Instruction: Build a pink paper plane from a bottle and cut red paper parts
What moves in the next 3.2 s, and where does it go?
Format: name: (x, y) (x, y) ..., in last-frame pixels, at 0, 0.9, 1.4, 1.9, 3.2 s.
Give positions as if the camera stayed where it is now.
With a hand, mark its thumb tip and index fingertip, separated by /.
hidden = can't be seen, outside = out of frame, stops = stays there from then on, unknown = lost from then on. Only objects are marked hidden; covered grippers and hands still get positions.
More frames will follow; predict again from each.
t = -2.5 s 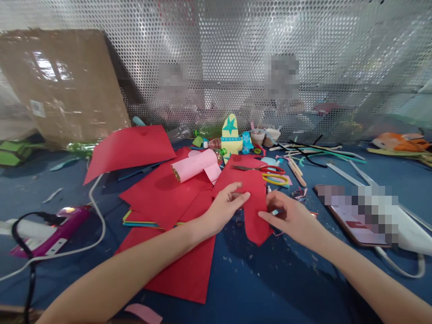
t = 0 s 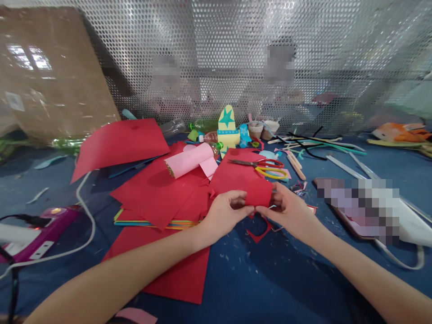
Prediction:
rounded red paper cutout: (259, 193) (273, 169) (250, 199) (241, 211) (243, 215)
left hand: (255, 209)/(254, 200) (237, 177)/(240, 181) (243, 206)/(240, 187) (232, 219)/(239, 201) (235, 231)/(238, 214)
right hand: (256, 207)/(258, 193) (273, 187)/(276, 180) (254, 215)/(258, 202) (249, 217)/(245, 200) (249, 224)/(244, 224)

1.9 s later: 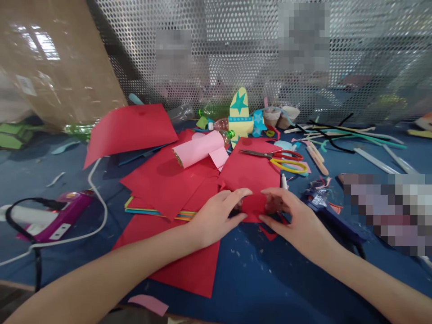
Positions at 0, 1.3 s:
left hand: (244, 213)/(252, 195) (246, 226)/(250, 209)
right hand: (263, 213)/(259, 195) (262, 220)/(257, 219)

